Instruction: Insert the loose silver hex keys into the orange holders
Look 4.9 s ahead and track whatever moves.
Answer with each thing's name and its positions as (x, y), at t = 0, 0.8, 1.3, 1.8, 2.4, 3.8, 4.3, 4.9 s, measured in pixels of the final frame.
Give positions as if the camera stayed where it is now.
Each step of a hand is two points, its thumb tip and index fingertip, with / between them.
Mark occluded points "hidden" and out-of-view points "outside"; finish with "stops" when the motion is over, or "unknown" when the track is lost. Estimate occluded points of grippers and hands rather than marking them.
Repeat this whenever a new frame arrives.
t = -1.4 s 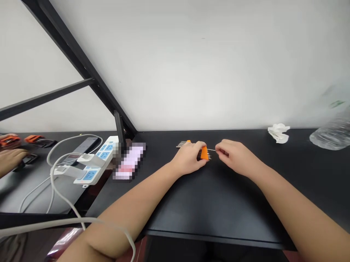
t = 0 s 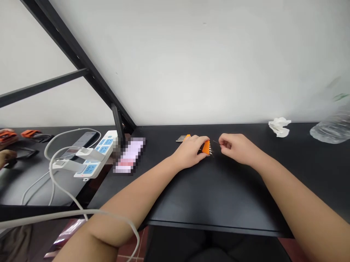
orange hex key holder: (206, 148) (206, 147) (208, 150) (207, 147) (209, 155) (222, 144) (223, 140) (223, 140)
orange hex key holder: (187, 137) (187, 137) (187, 137) (187, 137) (187, 137) (194, 144) (200, 145) (199, 144)
bunch of silver hex keys: (181, 138) (181, 138) (181, 138) (181, 138) (181, 138) (199, 146) (206, 145) (207, 142)
left hand: (207, 154)/(210, 141) (209, 154)/(209, 141) (210, 157)/(211, 144) (209, 155)/(209, 142) (212, 163)/(214, 149) (196, 150)/(195, 140) (203, 153)/(202, 142) (203, 151)/(201, 147)
right hand: (225, 149)/(225, 149) (224, 146)/(221, 148) (223, 145)/(219, 148) (223, 144)/(219, 146) (212, 148)/(213, 150) (214, 145)/(211, 141) (204, 149)/(210, 152) (208, 139)/(213, 147)

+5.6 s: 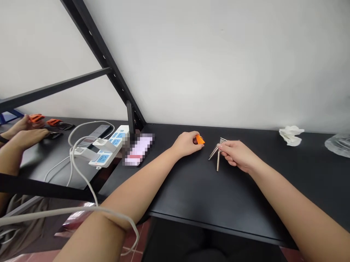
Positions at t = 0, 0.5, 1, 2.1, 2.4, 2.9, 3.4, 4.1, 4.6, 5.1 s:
orange hex key holder: (200, 140) (200, 140) (202, 141) (201, 140) (202, 140) (204, 140) (213, 150) (202, 140) stops
bunch of silver hex keys: (216, 154) (218, 154) (218, 153) (211, 161) (211, 161) (213, 157) (219, 158) stops
left hand: (202, 146)/(199, 143) (203, 146)/(200, 143) (203, 147)/(201, 143) (204, 146)/(202, 141) (204, 146)/(202, 141) (206, 147)/(208, 136) (216, 157)/(218, 147) (203, 146)/(202, 138) stops
right hand: (216, 145)/(222, 152) (224, 149)/(228, 154) (225, 150)/(219, 147) (224, 149)/(221, 151) (217, 149)/(212, 153) (223, 160)/(221, 160) (214, 146)/(216, 151) (224, 151)/(229, 155) (232, 155)/(239, 158) (233, 154)/(236, 156)

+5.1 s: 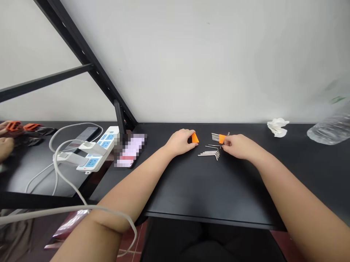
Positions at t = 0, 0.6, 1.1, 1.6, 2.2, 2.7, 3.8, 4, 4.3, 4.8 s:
orange hex key holder: (222, 139) (222, 139) (215, 135) stops
orange hex key holder: (195, 138) (195, 139) (195, 138) (195, 138) (197, 140) (197, 141) (198, 141) (203, 143) (203, 142) (191, 128)
large silver hex key: hidden hidden hidden hidden (206, 159) (208, 145) (209, 144) (208, 146) (206, 148) (194, 135)
left hand: (197, 144)/(196, 138) (197, 144)/(197, 137) (198, 145)/(197, 137) (197, 143)/(198, 134) (197, 145)/(199, 135) (199, 148)/(196, 138) (200, 147)/(200, 137) (203, 148)/(204, 137) (203, 148)/(206, 140) (190, 134)/(195, 123)
right hand: (225, 149)/(229, 150) (226, 145)/(227, 147) (217, 143)/(218, 147) (215, 152)/(216, 153) (218, 158)/(218, 160) (218, 142)/(213, 145) (216, 145)/(215, 146) (208, 147)/(210, 146) (201, 148)/(207, 147) (208, 149)/(209, 146)

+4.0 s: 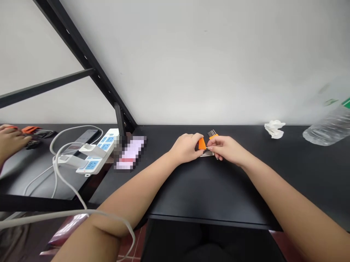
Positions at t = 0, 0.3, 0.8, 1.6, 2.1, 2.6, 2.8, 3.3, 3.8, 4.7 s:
orange hex key holder: (202, 144) (202, 144) (190, 130) (195, 134) (196, 134) (195, 137) (201, 141) (202, 141) (196, 137) (201, 141)
large silver hex key: (207, 148) (205, 149) (193, 137) (198, 141) (200, 142) (200, 144) (205, 149) (202, 146) (199, 144) (204, 148)
left hand: (202, 149)/(203, 139) (203, 149)/(205, 142) (190, 136)/(194, 125) (193, 139)/(199, 128) (195, 139)/(199, 128) (196, 141)/(200, 132) (200, 145)/(206, 136) (201, 146)/(206, 137) (194, 142)/(200, 133) (200, 145)/(205, 134)
right hand: (207, 148)/(209, 148) (200, 149)/(206, 148) (207, 150)/(208, 148) (214, 143)/(212, 145) (212, 142)/(211, 143) (211, 140)/(212, 143) (207, 143)/(209, 146) (204, 144)/(207, 145) (216, 155)/(216, 158) (214, 149)/(214, 149)

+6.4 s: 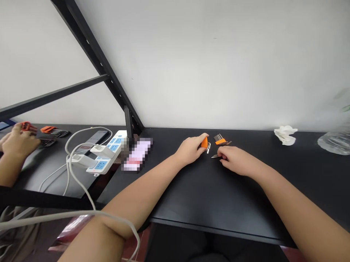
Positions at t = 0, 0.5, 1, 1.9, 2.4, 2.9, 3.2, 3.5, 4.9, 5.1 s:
orange hex key holder: (205, 143) (205, 144) (208, 147) (210, 148) (207, 146) (204, 144) (203, 143) (203, 143) (204, 146) (204, 147)
left hand: (204, 147)/(209, 137) (205, 149)/(210, 136) (207, 151)/(212, 142) (209, 150)/(212, 143) unknown
right hand: (225, 159)/(223, 161) (224, 159)/(224, 160) (220, 152)/(221, 154) (211, 145)/(216, 148) (156, 153)/(146, 149) (209, 148)/(200, 143) (226, 157)/(224, 159) (225, 156)/(226, 160) (221, 151)/(218, 150) (219, 149)/(218, 148)

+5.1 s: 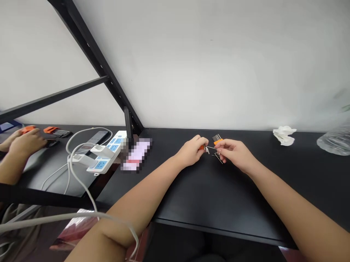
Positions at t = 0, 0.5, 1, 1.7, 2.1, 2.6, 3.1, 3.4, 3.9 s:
orange hex key holder: (202, 147) (203, 147) (204, 147) (211, 152) (207, 147) (205, 147) (204, 145) (200, 142) (203, 144)
left hand: (203, 149)/(206, 147) (205, 153)/(206, 143) (205, 154)/(209, 138) (209, 156)/(220, 141) (210, 154)/(210, 141) (206, 153)/(209, 142) (205, 151)/(207, 140) (202, 150)/(203, 136) (203, 151)/(208, 137)
right hand: (216, 150)/(215, 149) (216, 147)/(215, 147) (217, 148)/(217, 147) (210, 145)/(214, 151) (212, 146)/(213, 150) (207, 153)/(206, 151) (211, 150)/(208, 147) (224, 157)/(226, 158) (225, 158)/(225, 161)

